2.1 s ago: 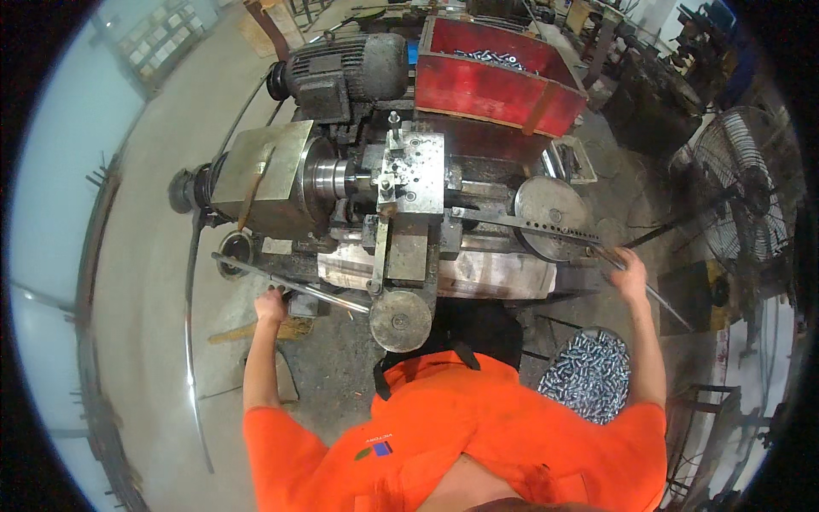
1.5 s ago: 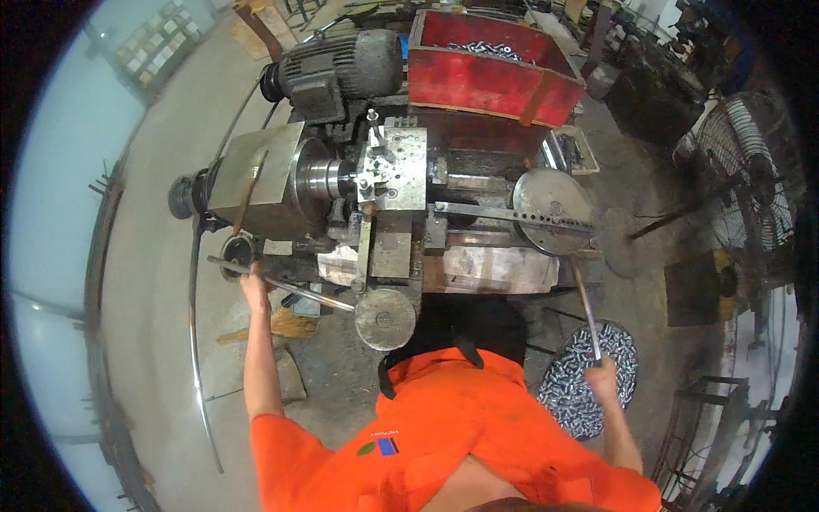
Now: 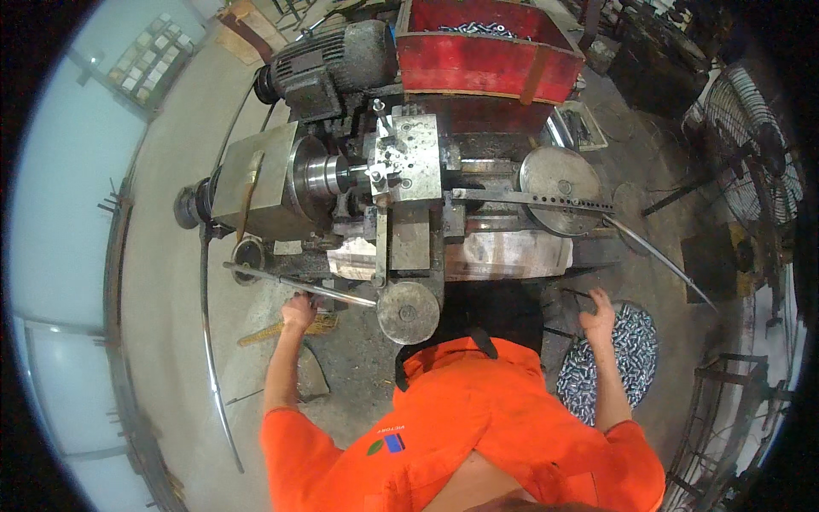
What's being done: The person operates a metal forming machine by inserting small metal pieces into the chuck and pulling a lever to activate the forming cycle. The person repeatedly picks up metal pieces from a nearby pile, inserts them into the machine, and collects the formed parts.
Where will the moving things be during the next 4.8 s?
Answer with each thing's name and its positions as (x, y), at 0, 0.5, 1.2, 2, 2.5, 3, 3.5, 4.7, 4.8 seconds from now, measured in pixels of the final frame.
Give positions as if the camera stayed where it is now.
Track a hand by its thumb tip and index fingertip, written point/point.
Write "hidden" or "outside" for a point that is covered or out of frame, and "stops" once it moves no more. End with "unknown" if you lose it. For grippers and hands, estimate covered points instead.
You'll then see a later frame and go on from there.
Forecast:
long curved steel clamp lever: (205, 317) (205, 317) (214, 346) (219, 339) stops
short steel lever with round hub: (305, 287) (305, 287) (305, 287) (305, 287) (323, 290) (316, 289) (319, 290) (304, 282) (304, 282)
small metal piece: hidden hidden hidden hidden hidden hidden (604, 312) (489, 268) (468, 265)
left hand: (314, 298)/(302, 297) (321, 302)/(308, 298) (220, 347)/(219, 356) (260, 317)/(245, 302) (326, 259)/(325, 255) (317, 255)/(313, 254) (315, 254)/(311, 250) (483, 276)/(471, 268) (475, 271)/(461, 275)
right hand: (586, 313)/(593, 290) (590, 285)/(588, 266) (360, 189)/(360, 177) (490, 22)/outside (653, 266)/(657, 251) (598, 325)/(599, 318) (601, 324)/(600, 315) (504, 309)/(491, 283) (487, 307)/(471, 287)

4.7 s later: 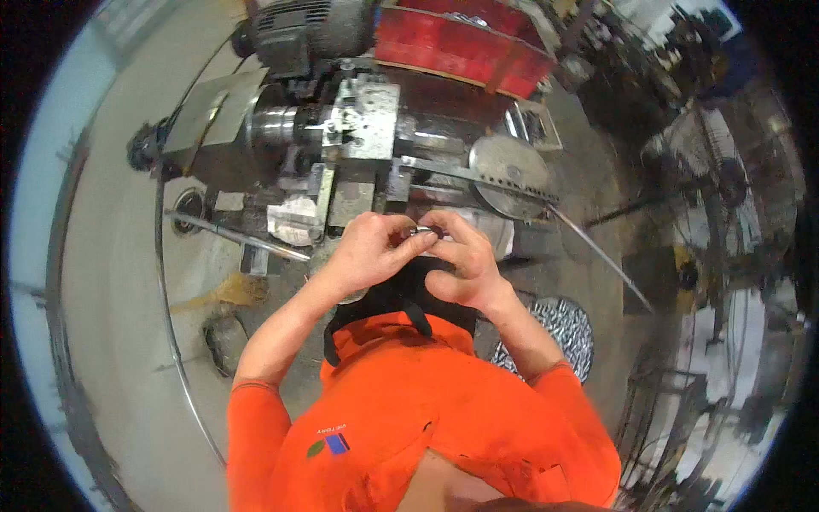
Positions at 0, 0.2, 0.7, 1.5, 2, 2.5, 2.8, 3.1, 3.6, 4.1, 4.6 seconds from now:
long curved steel clamp lever: (162, 288) (162, 288) (162, 288) (164, 313) (130, 294) (140, 286) stops
steel feed lever with large disc: (604, 256) (604, 256) (604, 256) (604, 256) (604, 256) (604, 256) (609, 255) (600, 259) (526, 288) (526, 285) (603, 249)
steel tool block slide: (367, 120) (367, 120) (367, 120) (367, 120) (367, 120) (367, 120) (367, 120) (365, 127) (351, 128) (349, 126) (362, 124)
small metal piece: (424, 232) (402, 226) (323, 193) (306, 137) (318, 132) (308, 132) stops
left hand: (417, 237)/(405, 231) (409, 230)/(394, 237) (330, 197)/(330, 210) (188, 347)/(182, 349) (130, 336)/(126, 333) (242, 273)/(234, 265) (237, 270)/(231, 265) (197, 239)/(198, 242) (194, 224)/(198, 228) (195, 221)/(203, 233) (198, 226)/(210, 233)
right hand: (437, 274)/(425, 245) (419, 269)/(404, 246) (356, 228)/(334, 212) (314, 145)/(310, 140) (321, 145)/(315, 138) (438, 161)/(423, 134) (560, 219)/(559, 195) (601, 273)/(609, 260) (522, 342)/(515, 332) (522, 340)/(524, 327) (601, 256)/(620, 238)

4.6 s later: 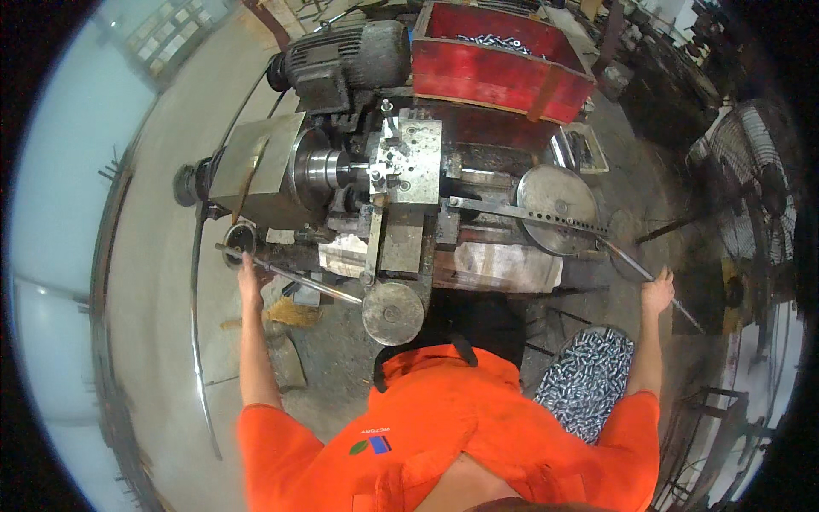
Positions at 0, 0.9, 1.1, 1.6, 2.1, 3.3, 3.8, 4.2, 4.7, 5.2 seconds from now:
long curved steel clamp lever: (195, 305) (195, 305) (195, 305) (197, 327) (203, 326) (213, 303) hidden hidden hidden (223, 318)
short steel lever with round hub: (292, 275) (288, 276) (288, 276) (288, 276) (288, 276) (288, 276) (297, 281) (311, 288) (309, 286) (291, 276)
steel feed lever with large disc: (650, 279) (647, 282) (641, 302) hidden hidden (675, 336) (654, 293) (647, 285) stops
steel tool block slide: (412, 160) (424, 158) (420, 156) (391, 154) (391, 154) (391, 154) (415, 162) stops
small metal piece: (360, 169) (360, 169) (360, 169) (368, 164) hidden (477, 17) hidden hidden hidden hidden
small metal piece: hidden hidden hidden hidden hidden hidden hidden (576, 341) (571, 334) (472, 286)
left hand: (250, 253)/(263, 260) (309, 300)/(298, 290) (298, 305)/(293, 298) (205, 326)/(193, 323) (211, 325)/(207, 334) (236, 337)/(216, 337) (285, 276)/(281, 263) (326, 252)/(324, 249) (328, 251)/(326, 247) (447, 269)/(448, 272)
right hand: (649, 286)/(667, 267) (633, 293)/(652, 271) (608, 280)/(614, 246) (372, 175)/(369, 168) (366, 180)/(365, 173) (491, 76)/(478, 32) (609, 254)/(607, 235) (579, 348)/(581, 337) (571, 342)/(575, 335) (497, 333)/(486, 301)

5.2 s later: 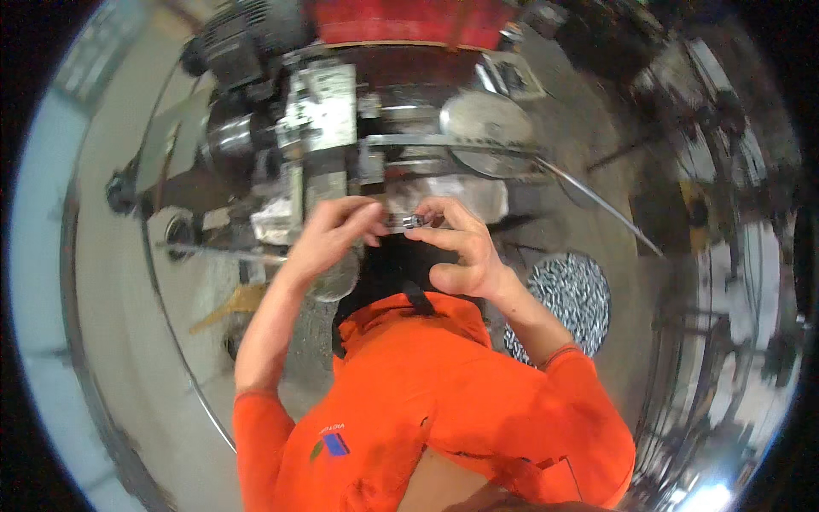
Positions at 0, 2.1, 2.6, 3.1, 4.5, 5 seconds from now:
long curved steel clamp lever: (160, 307) (143, 320) (146, 313) stops
steel feed lever with large disc: (601, 202) (601, 202) (601, 202) (604, 202) (601, 201) (588, 215)
small metal piece: (408, 223) (299, 122) (281, 129) stops
left hand: (372, 207)/(378, 211) (147, 348)/(143, 348) (247, 275)/(236, 270) (226, 273)/(216, 265) (203, 239)/(209, 242) (255, 261)/(243, 272)
right hand: (440, 267)/(421, 233) (289, 144)/(279, 135) (431, 139)/(408, 115) (602, 222)/(609, 204) (603, 215)/(612, 205) (540, 262)/(545, 243)

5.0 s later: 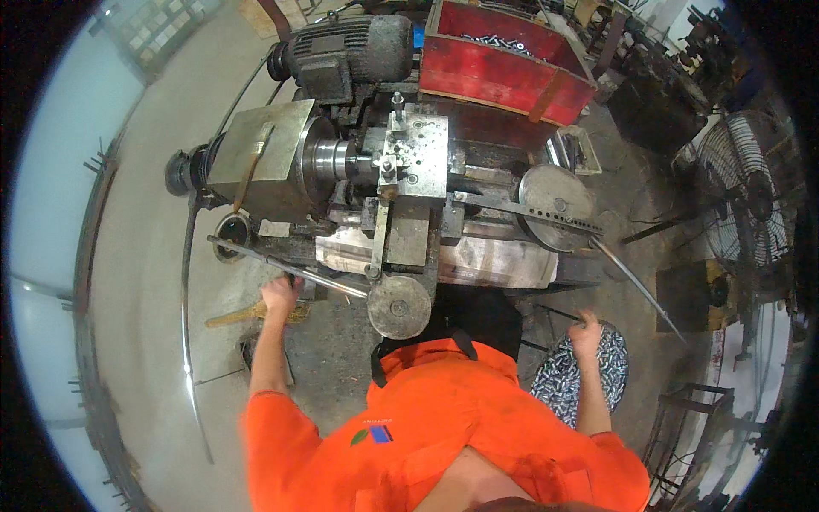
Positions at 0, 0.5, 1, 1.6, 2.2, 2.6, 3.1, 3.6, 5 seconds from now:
long curved steel clamp lever: (184, 305) (184, 305) (184, 305) (178, 310) (207, 305) (204, 311) stops
short steel lever with round hub: (292, 269) (292, 269) (292, 269) (292, 269) (292, 269) (293, 273) (296, 286) (299, 282) (291, 272)
small metal piece: (365, 160) (365, 160) (378, 157) (364, 160) (431, 61) hidden hidden hidden hidden
small metal piece: hidden hidden hidden hidden hidden hidden hidden (566, 333) (371, 174)
left hand: (302, 279)/(286, 286) (303, 290)/(291, 287) (181, 327)/(166, 322) (182, 351)/(177, 362) (230, 360)/(221, 365) (313, 265)/(306, 249) (324, 254)/(318, 250) (320, 242)/(313, 241) (310, 238)/(300, 218)
right hand: (572, 328)/(579, 311) (569, 284)/(569, 265) (375, 173)/(372, 164) (366, 179)/(367, 171) (438, 96)/(432, 76) (570, 117)/(562, 86) (590, 340)/(593, 329) (558, 344)/(560, 341) (402, 205)/(382, 188)

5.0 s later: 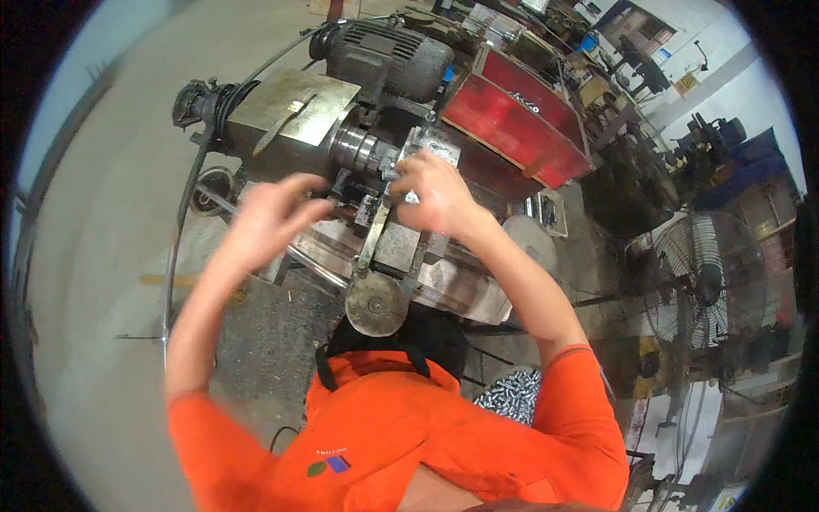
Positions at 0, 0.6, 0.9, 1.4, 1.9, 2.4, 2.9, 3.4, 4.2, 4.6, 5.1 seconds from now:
long curved steel clamp lever: (171, 262) (169, 266) (135, 242) (147, 233) (147, 233) (147, 233) (147, 233) (147, 233) (147, 233) (147, 233) (178, 237)
short steel lever with round hub: (288, 250) (288, 250) (288, 250) (288, 250) (288, 250) (271, 240) stops
steel feed lever with large disc: (581, 337) (581, 337) (581, 337) (581, 337) (582, 336) (520, 358) (514, 351) (581, 337) (589, 337) stops
steel tool block slide: (435, 156) (435, 156) (435, 156) (435, 156) (435, 156) (444, 170) (446, 172) (462, 170) (466, 158) stops
small metal piece: (390, 173) (374, 161) (381, 165) (377, 161) (377, 161) (377, 161) (377, 161) (377, 161) (377, 161) (386, 167) hidden
left hand: (321, 209)/(315, 188) (177, 314)/(167, 320) (117, 299)/(113, 299) (189, 249)/(186, 247) (240, 259)/(237, 248) (236, 204)/(235, 212) (232, 204)/(233, 216) (225, 211)/(230, 224) (260, 273)/(247, 264) (146, 228)/(141, 222) (184, 283)/(164, 282)
right hand: (410, 210)/(396, 189) (381, 179)/(372, 167) (386, 181)/(378, 170) (446, 209)/(436, 185) (572, 338)/(581, 323) (507, 403)/(505, 395) (494, 400)/(494, 389) (569, 341)/(592, 328) (524, 320)/(526, 302) (394, 183)/(387, 165) (400, 170)/(400, 157)

